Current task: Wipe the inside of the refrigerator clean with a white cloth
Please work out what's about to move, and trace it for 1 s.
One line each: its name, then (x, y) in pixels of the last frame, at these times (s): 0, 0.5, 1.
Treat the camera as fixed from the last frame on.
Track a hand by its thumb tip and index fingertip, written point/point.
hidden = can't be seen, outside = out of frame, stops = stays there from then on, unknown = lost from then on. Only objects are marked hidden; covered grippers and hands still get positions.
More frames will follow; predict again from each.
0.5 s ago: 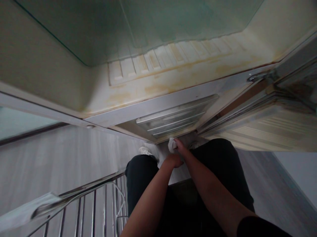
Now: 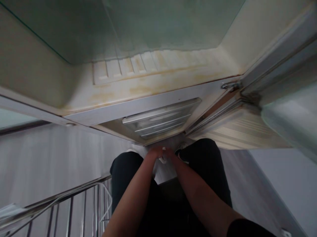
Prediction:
white cloth: (162, 157) (179, 149) (180, 158)
left hand: (167, 152)/(164, 152) (177, 151)/(176, 151) (181, 151)/(179, 150)

